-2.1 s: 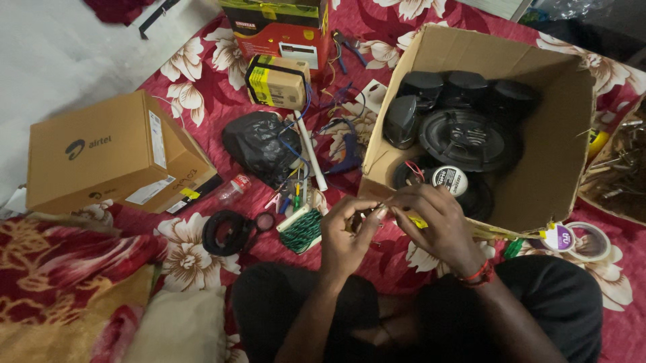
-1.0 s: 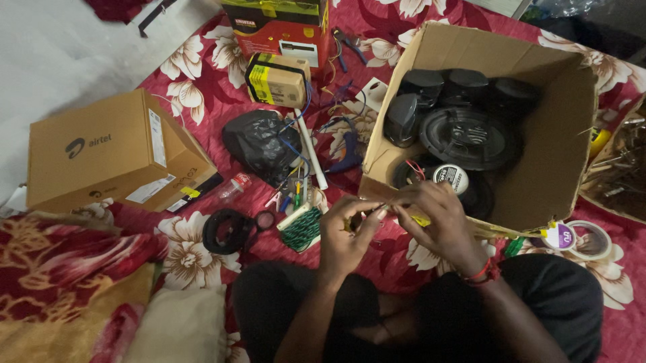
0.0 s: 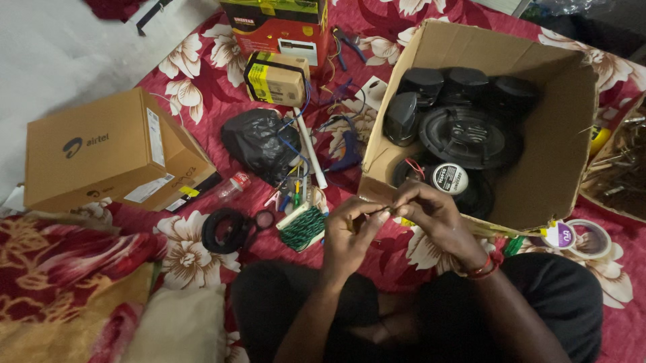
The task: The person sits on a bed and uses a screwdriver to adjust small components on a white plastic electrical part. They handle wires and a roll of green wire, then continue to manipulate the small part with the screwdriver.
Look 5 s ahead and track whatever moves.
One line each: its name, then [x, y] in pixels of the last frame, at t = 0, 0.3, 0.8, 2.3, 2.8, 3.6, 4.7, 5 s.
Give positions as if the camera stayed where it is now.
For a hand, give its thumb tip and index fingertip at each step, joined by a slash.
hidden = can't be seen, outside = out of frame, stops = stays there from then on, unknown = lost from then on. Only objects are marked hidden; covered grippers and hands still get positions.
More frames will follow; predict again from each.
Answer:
small yellow-handled screwdriver: [357, 222] [359, 223] [353, 225] [358, 228] hidden hidden [303, 195] [311, 202]
short green wire piece: [387, 209] [387, 210] [387, 209] [387, 208] [391, 209] [391, 212] [350, 190] [342, 185]
left hand: [384, 212]/[385, 209] [387, 215]/[387, 211] [382, 215]/[381, 206] [386, 215]/[385, 204] [391, 219]/[390, 206] [384, 217]/[387, 208] [326, 187]/[317, 194] [335, 194]/[330, 192]
right hand: [397, 212]/[395, 208] [396, 210]/[397, 208] [399, 209]/[394, 205] [403, 215]/[403, 199] [401, 209]/[406, 198] [399, 213]/[396, 208] [377, 239]/[378, 223] [371, 240]/[375, 225]

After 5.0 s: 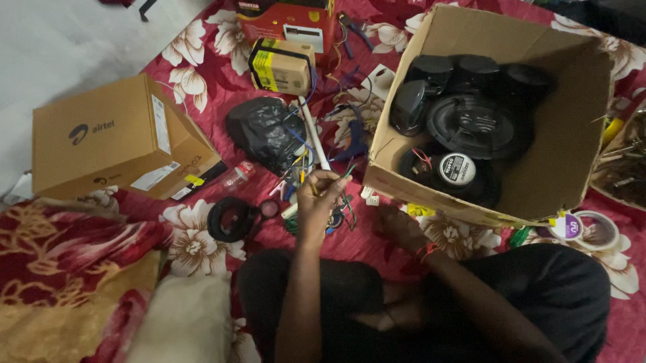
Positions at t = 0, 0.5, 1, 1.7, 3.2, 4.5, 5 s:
small yellow-handled screwdriver: [317, 189] [326, 193] [370, 235] hidden [360, 222] hidden [335, 162]
short green wire piece: [348, 172] [371, 188] [401, 209] hidden hidden hidden hidden
small brass terminal piece: hidden [372, 213] [409, 206] hidden [396, 209] [432, 176] [425, 175]
left hand: [342, 181]/[336, 179] [348, 179]/[338, 169] [398, 217]/[399, 201] [379, 205]/[378, 198] [386, 210]/[386, 205] [361, 178]/[347, 166] [353, 153]/[346, 145]
right hand: [376, 229]/[380, 214] [381, 222]/[378, 218] [412, 205]/[409, 197] [403, 210]/[398, 208] [400, 206]/[396, 203] [444, 163]/[436, 163] [435, 169]/[425, 169]

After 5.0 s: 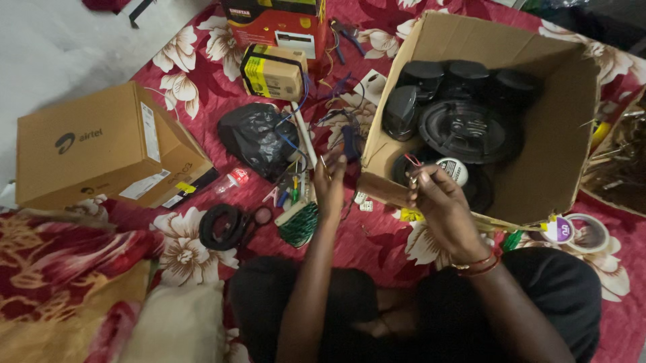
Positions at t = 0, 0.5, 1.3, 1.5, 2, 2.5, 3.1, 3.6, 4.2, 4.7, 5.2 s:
small yellow-handled screwdriver: [325, 169] [330, 161] [347, 204] [350, 206] hidden hidden hidden [359, 214] [354, 215] stops
small brass terminal piece: [414, 184] [409, 185] [402, 187] [401, 186] [397, 188] [396, 189] [392, 190] [393, 189] [393, 188] [389, 191] [390, 194]
left hand: [342, 160]/[335, 152] [352, 156]/[346, 148] [380, 199]/[379, 193] [376, 196]/[373, 192] [376, 197]/[376, 191] [380, 199]/[379, 194] [382, 199]/[381, 197] [388, 199]/[382, 197] [385, 208]/[378, 202] [389, 204]/[381, 183] [383, 203]/[380, 193]
right hand: [423, 177]/[414, 177] [419, 180]/[411, 180] [421, 177]/[409, 178] [414, 180]/[402, 181] [408, 184]/[397, 182] [406, 187]/[397, 183] [399, 189]/[391, 187] [401, 187]/[391, 187] [401, 188]/[390, 189] [395, 193]/[387, 188] [398, 194]/[390, 192]

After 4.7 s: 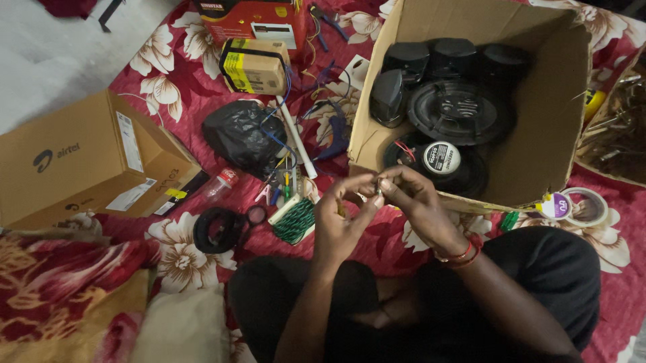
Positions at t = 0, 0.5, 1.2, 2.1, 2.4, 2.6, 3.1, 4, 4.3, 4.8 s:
small yellow-handled screwdriver: [342, 210] [342, 214] hidden [351, 232] [349, 233] [348, 234] [350, 224] hidden hidden hidden
short green wire piece: [378, 192] [378, 200] [374, 205] [379, 204] [378, 205] [379, 204] [379, 206] [374, 209] stops
small brass terminal piece: [378, 185] [380, 187] [383, 192] [383, 195] [382, 196] [383, 197] [384, 203] [376, 204] stops
left hand: [378, 198]/[369, 178] [372, 197]/[369, 187] [361, 221]/[357, 191] [365, 218]/[366, 205] [367, 218]/[367, 207] [367, 219]/[367, 208] [366, 219]/[360, 210] [361, 223]/[369, 198] [360, 226]/[369, 199] [365, 220]/[371, 203]
right hand: [384, 186]/[376, 182] [388, 187]/[380, 185] [389, 188]/[384, 186] [386, 195]/[382, 192] [386, 197]/[381, 193] [385, 197]/[381, 193] [388, 200]/[379, 195] [381, 204]/[377, 197] stops

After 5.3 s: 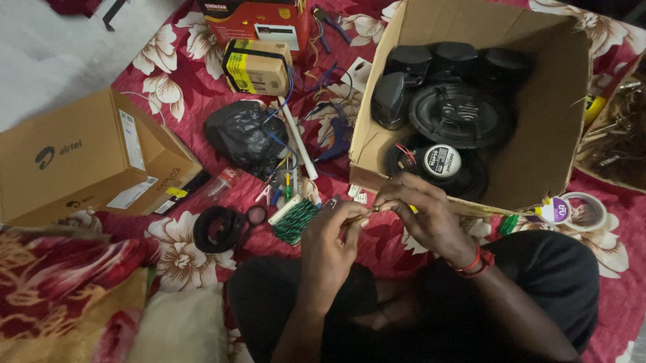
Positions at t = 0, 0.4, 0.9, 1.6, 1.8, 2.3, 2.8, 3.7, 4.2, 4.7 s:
left hand: [362, 220]/[364, 208] [359, 217]/[365, 206] [357, 215]/[345, 181] [362, 213]/[357, 181] [361, 208]/[361, 200] [359, 224]/[368, 187] [365, 218]/[364, 209] [357, 221]/[368, 205] [367, 214]/[365, 208] [367, 214]/[370, 201]

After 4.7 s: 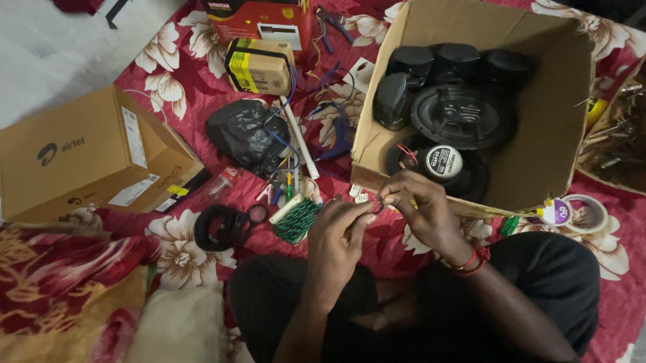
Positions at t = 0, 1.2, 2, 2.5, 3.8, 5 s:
left hand: [368, 214]/[371, 201] [357, 206]/[360, 195] [364, 212]/[366, 201] [369, 212]/[372, 204] [372, 212]/[372, 208] [367, 210]/[368, 199]
right hand: [387, 196]/[381, 196] [388, 190]/[386, 186] [391, 188]/[386, 186] [391, 193]/[385, 188] [400, 192]/[388, 186] [393, 192]/[385, 188]

